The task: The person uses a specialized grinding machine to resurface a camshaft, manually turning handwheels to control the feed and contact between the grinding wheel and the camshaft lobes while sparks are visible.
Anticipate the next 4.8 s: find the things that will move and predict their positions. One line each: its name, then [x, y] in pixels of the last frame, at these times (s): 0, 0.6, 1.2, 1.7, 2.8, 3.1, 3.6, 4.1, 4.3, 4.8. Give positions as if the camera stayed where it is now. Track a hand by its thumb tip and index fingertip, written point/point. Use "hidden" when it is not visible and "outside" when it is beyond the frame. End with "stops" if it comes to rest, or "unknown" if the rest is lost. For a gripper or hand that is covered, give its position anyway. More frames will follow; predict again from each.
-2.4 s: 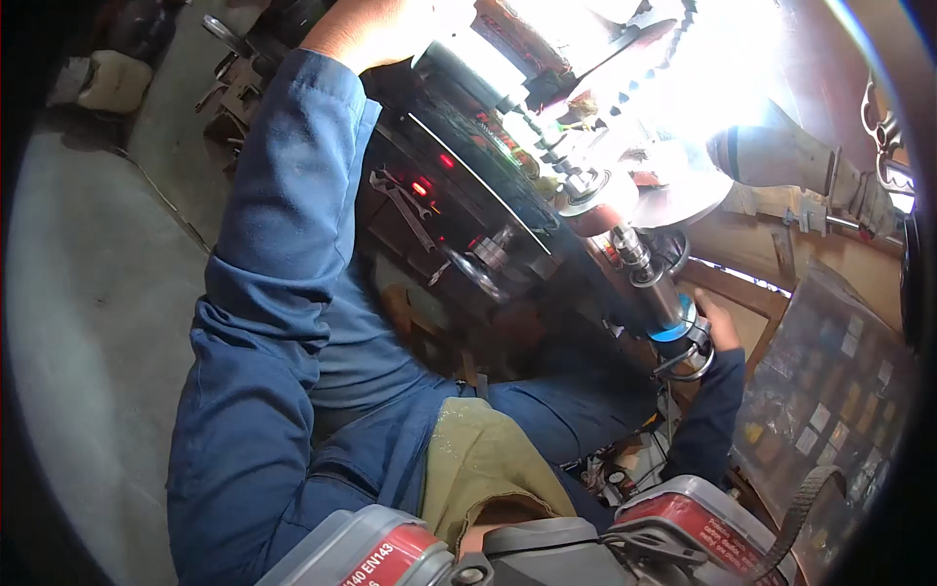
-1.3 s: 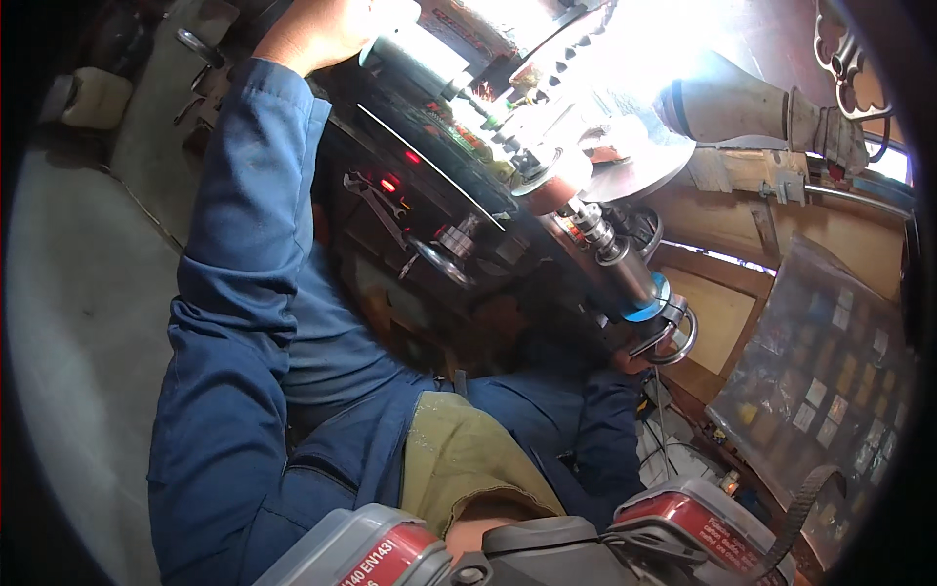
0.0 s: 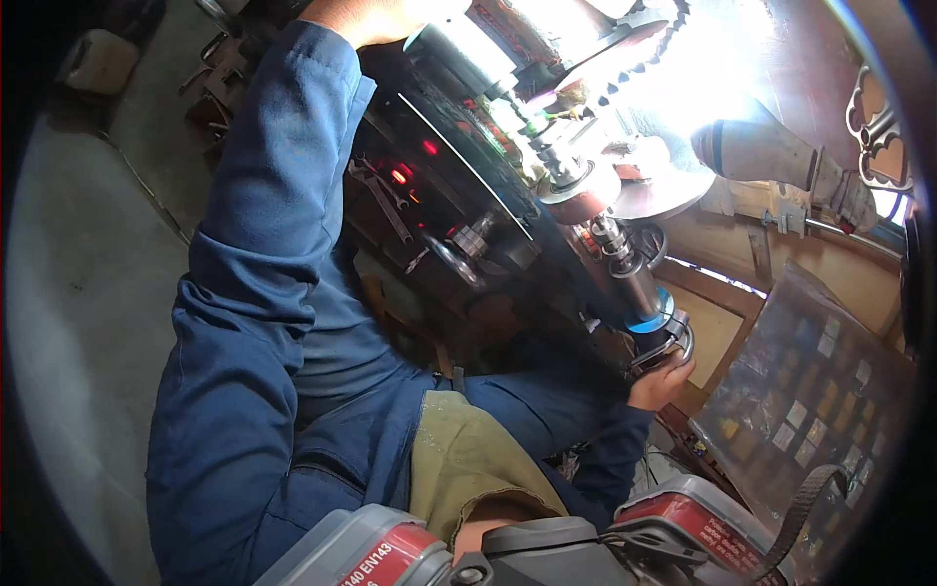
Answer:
steel camshaft: [564, 173] [577, 183] [568, 176] [582, 182] [572, 177] [566, 176] stops
right hand: [681, 350]/[687, 345] [683, 291]/[663, 305] [685, 356]/[690, 341] [657, 302]/[645, 307] [680, 360]/[697, 354] [645, 349]/[676, 373] [681, 355]/[697, 352] [649, 340]/[670, 377] [646, 344]/[671, 372] [688, 343]/[693, 331]

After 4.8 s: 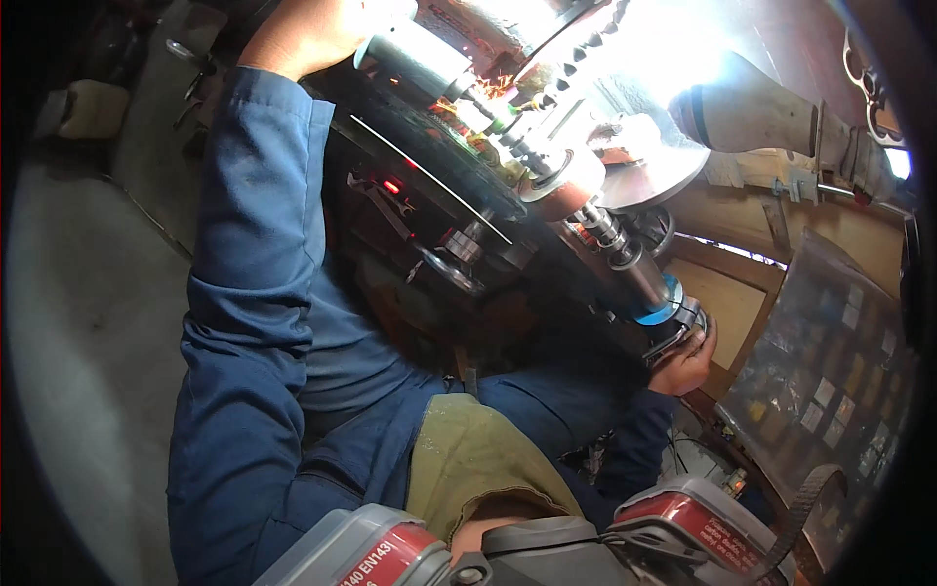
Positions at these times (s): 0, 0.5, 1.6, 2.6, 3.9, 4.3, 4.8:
right hand: [704, 330]/[710, 317] [704, 301]/[698, 293] [703, 337]/[711, 320] [681, 354]/[697, 344] [700, 316]/[699, 304] [699, 328]/[703, 310] [695, 305]/[688, 297]

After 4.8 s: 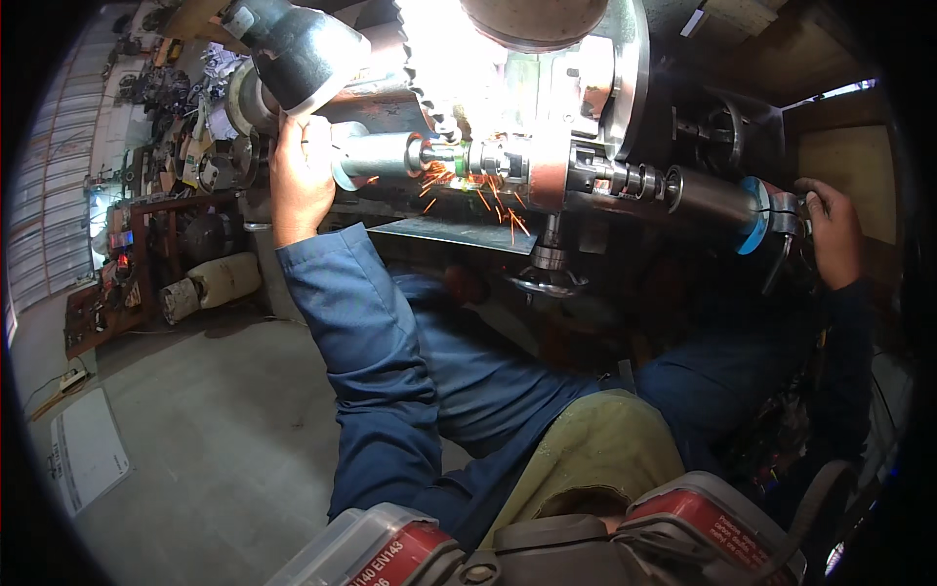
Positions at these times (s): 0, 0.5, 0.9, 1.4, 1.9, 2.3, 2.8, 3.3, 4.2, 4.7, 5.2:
right hand: [811, 191]/[803, 184] [793, 189]/[786, 193] [780, 195]/[779, 195] [819, 200]/[811, 189] [790, 191]/[784, 191] [774, 190]/[774, 199] [817, 197]/[809, 184] [817, 259]/[827, 235] [805, 272]/[821, 253] stops

